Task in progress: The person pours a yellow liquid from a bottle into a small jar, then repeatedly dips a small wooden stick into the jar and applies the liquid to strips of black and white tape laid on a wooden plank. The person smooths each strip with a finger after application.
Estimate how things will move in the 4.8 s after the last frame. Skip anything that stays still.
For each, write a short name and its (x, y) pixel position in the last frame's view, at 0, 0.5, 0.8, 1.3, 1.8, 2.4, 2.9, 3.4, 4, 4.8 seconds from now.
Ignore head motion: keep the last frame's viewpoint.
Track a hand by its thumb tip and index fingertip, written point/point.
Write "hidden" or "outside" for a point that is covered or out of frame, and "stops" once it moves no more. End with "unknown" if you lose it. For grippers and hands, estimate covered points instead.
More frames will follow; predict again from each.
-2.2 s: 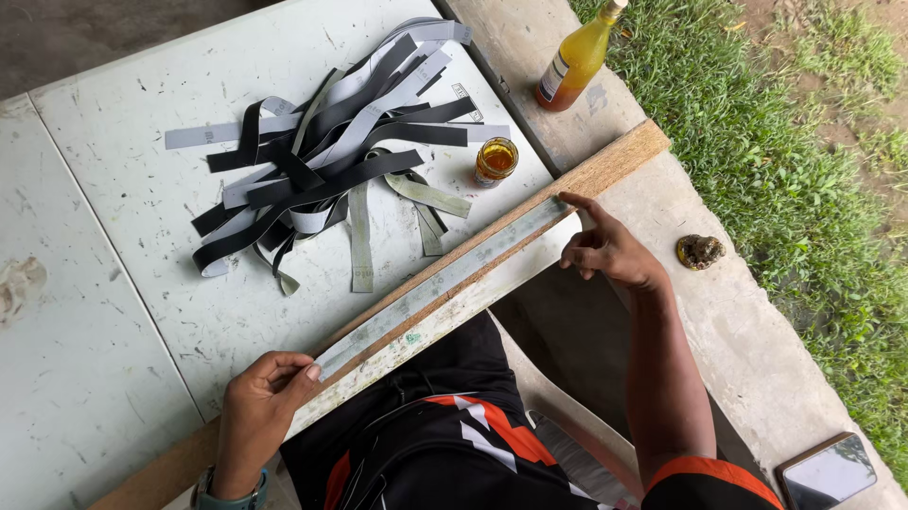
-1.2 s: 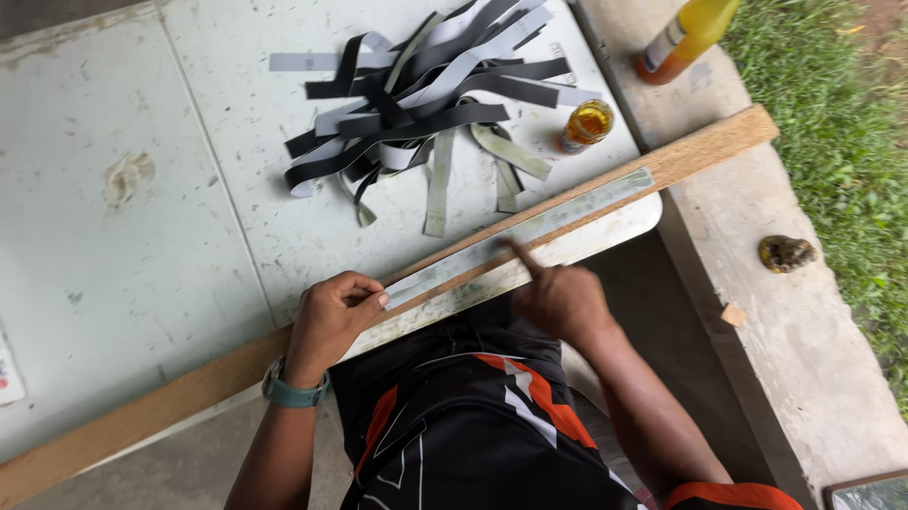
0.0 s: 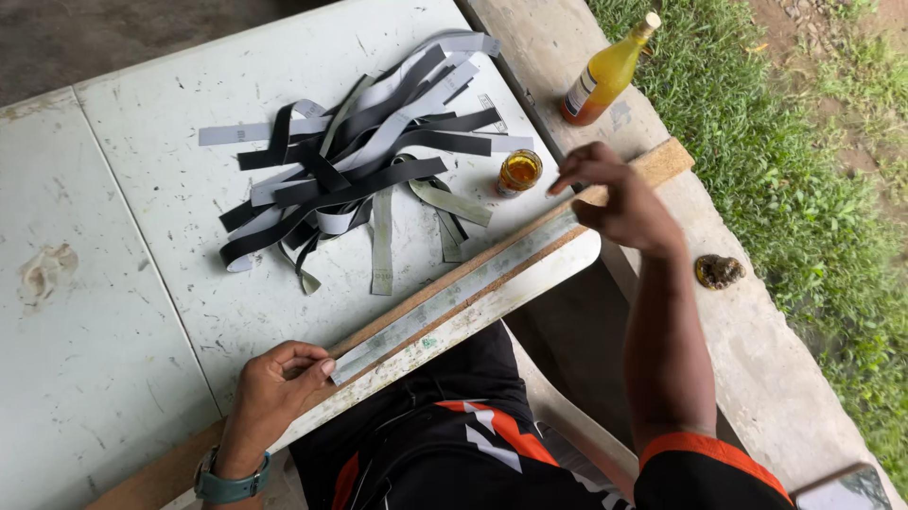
grey tape strip: (460, 290) (457, 295) (456, 290) (450, 293) (439, 290) stops
left hand: (332, 363)/(328, 357) (331, 364)/(320, 352) (329, 358)/(319, 344) (329, 356)/(319, 342) (313, 354)/(313, 346) (293, 363)/(288, 353) (289, 370)/(284, 358) (291, 366)/(286, 356) (316, 381)/(306, 369) (320, 384)/(310, 368)
right hand: (579, 217)/(552, 185) (553, 315)/(551, 236) (491, 365)/(474, 277) (401, 418)/(360, 352) (396, 381)/(352, 350) (527, 180)/(521, 162) (435, 411)/(386, 313) (383, 422)/(324, 353) (448, 359)/(423, 313) (581, 249)/(562, 200)

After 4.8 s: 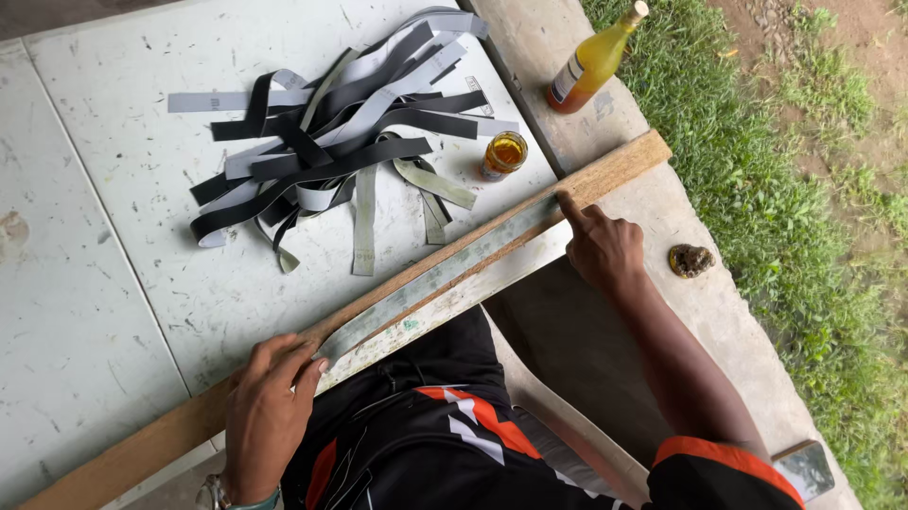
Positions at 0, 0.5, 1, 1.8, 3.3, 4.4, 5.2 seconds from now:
grey tape strip: (440, 275) (440, 271) (440, 266) (436, 269) (431, 276) (226, 337) (242, 370)
pile of black and grey tape strips: (333, 142) (333, 142) (333, 142) (333, 142) (333, 142) (333, 142) (346, 128)
left hand: (319, 363)/(308, 347) (315, 356)/(308, 340) (305, 349)/(304, 340) (305, 351)/(309, 340) (294, 352)/(292, 344) (34, 424)/(43, 414) (10, 443)/outside
right hand: (577, 240)/(562, 191) (534, 286)/(525, 224) (469, 314)/(447, 261) (522, 247)/(521, 217) (442, 361)/(418, 287) (367, 233)/(330, 183) (341, 144)/(278, 81)

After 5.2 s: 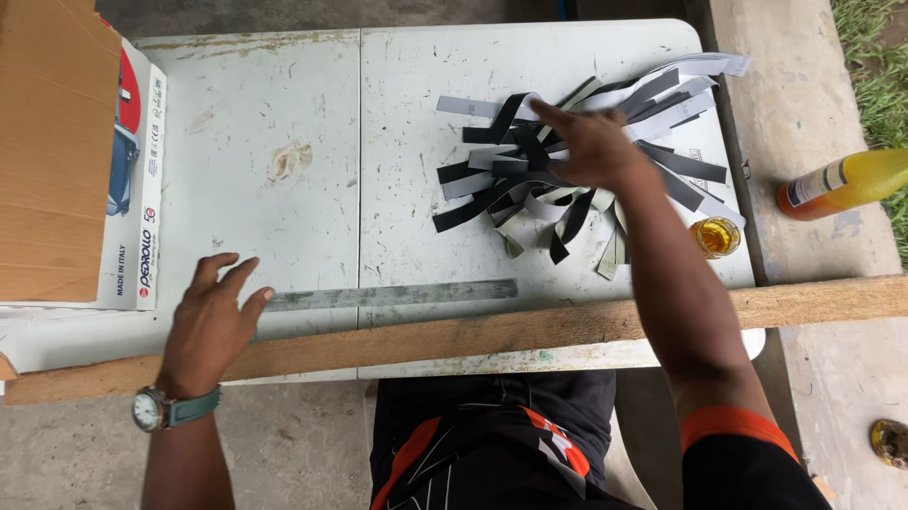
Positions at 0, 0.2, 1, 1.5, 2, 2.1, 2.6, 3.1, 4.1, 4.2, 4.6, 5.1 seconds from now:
grey tape strip: hidden hidden (755, 148) (659, 341) (654, 353) (662, 353) (656, 345) (662, 340) (662, 346) (661, 345) (658, 341) (666, 342)
pile of black and grey tape strips: (575, 156) (591, 140) (591, 180) stops
left hand: (272, 289)/(254, 258) (286, 294)/(267, 259) (786, 164)/(779, 151) (575, 359)/(571, 342) (550, 363)/(538, 335) (547, 359)/(543, 343) (535, 358)/(532, 348) (527, 351)/(518, 338) (525, 352)/(518, 346) (525, 353)/(518, 344) (512, 350)/(505, 342) (532, 365)/(515, 317)
right hand: (566, 168)/(540, 102) (520, 120)/(494, 77) outside (832, 336)/(869, 328) (807, 318)/(805, 273) (791, 306)/(761, 268) (787, 293)/(743, 255) (804, 406)/(830, 328) (664, 419)/(690, 331) (644, 422)/(666, 330) (569, 427)/(574, 339) (605, 416)/(609, 343)

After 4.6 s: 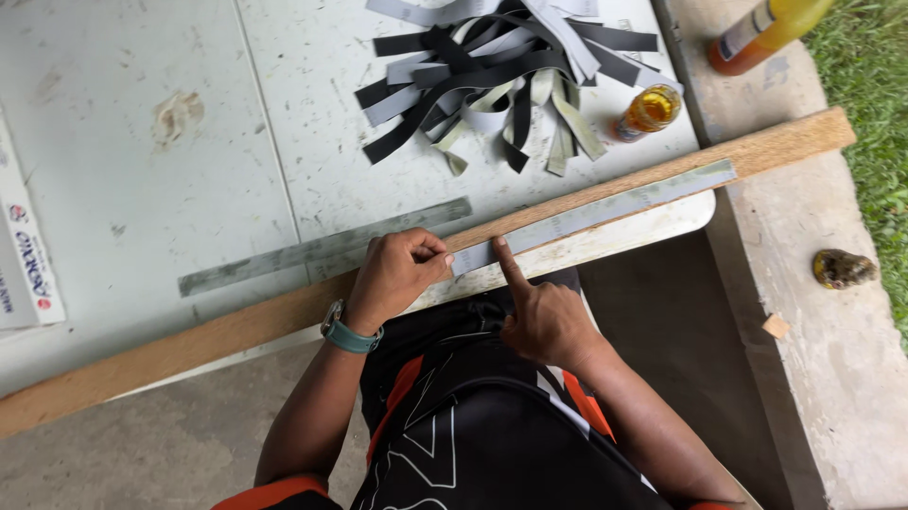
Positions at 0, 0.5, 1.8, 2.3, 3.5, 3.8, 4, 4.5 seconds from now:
grey tape strip: (592, 214) (598, 212) (598, 212) (598, 212) (610, 206) (609, 204) (608, 212) (595, 213)
left hand: (449, 258)/(442, 252) (472, 268)/(446, 223) (468, 267)/(438, 228) (441, 244)/(431, 228) (477, 264)/(468, 250) (474, 264)/(466, 251) (472, 265)/(469, 256) (467, 260)/(462, 255)
right hand: (520, 319)/(509, 232) (554, 301)/(546, 228) (633, 262)/(652, 176) (504, 324)/(496, 233) (769, 215)/(769, 164) (721, 241)/(728, 187) (709, 158)/(723, 122) (693, 131)/(670, 110)

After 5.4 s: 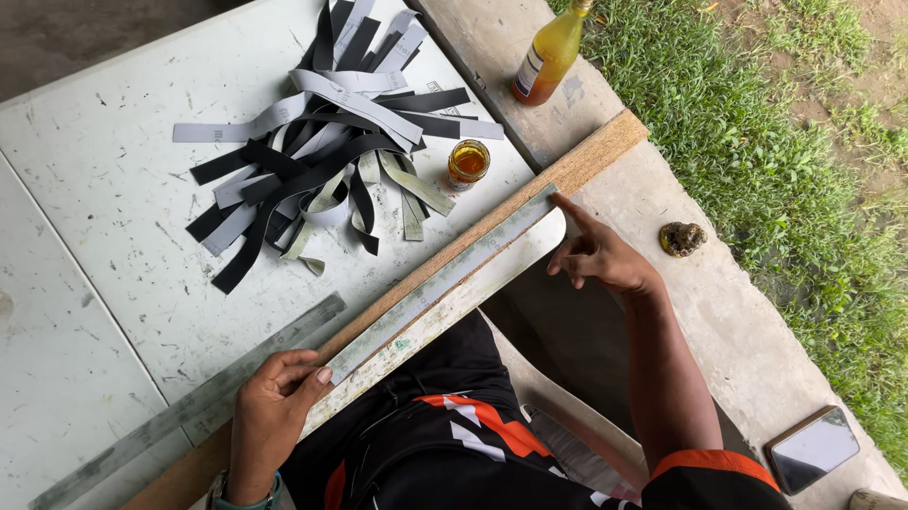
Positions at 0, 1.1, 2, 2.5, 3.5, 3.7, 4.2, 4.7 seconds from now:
grey tape strip: (441, 282) (430, 299) (435, 293) (428, 289) (423, 296) (421, 294) (426, 305) (408, 302)
left hand: (324, 371)/(318, 355) (327, 371)/(319, 360) (328, 367)/(319, 356) (317, 369)/(307, 354) (321, 361)/(308, 347) (321, 359)/(308, 346) (321, 362)/(311, 351) (292, 355)/(297, 343)
right hand: (568, 270)/(554, 197) (498, 193)/(495, 163) (514, 186)/(479, 164) (507, 260)/(478, 215) (393, 437)/(345, 360) (396, 415)/(352, 356) (472, 348)/(439, 292) (380, 398)/(322, 357)

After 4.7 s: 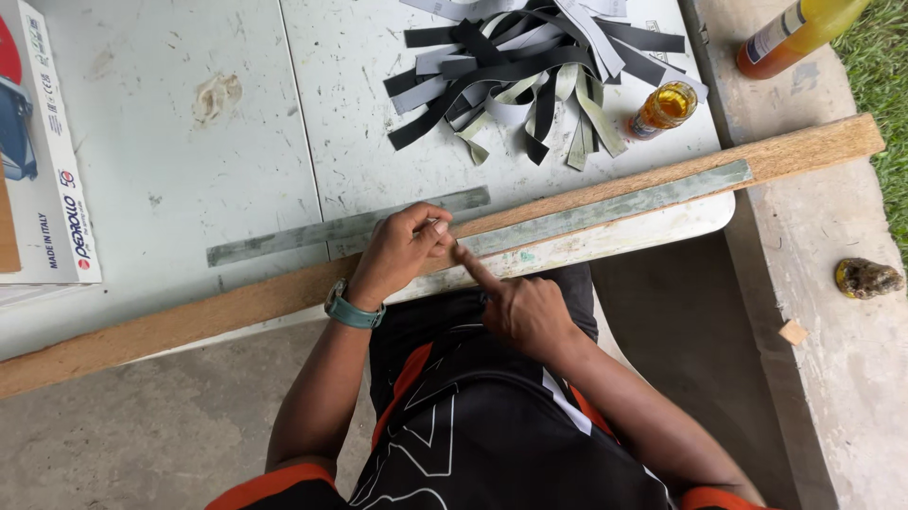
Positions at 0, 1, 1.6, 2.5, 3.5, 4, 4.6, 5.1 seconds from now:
grey tape strip: (603, 210) (603, 210) (603, 210) (629, 188) (621, 196) (623, 195) (489, 157) (360, 183)
left hand: (447, 227)/(450, 221) (441, 238)/(437, 229) (458, 261)/(449, 240) (474, 253)/(466, 238) (465, 248)/(459, 225) (467, 244)/(461, 221) (345, 157)/(333, 126) (216, 220)/(196, 192)
right hand: (500, 299)/(471, 239) (669, 128)/(683, 104) (568, 287)/(559, 237) (756, 206)/(757, 169) (690, 248)/(703, 189) (690, 252)/(710, 194) (595, 198)/(620, 117) (531, 121)/(532, 42)

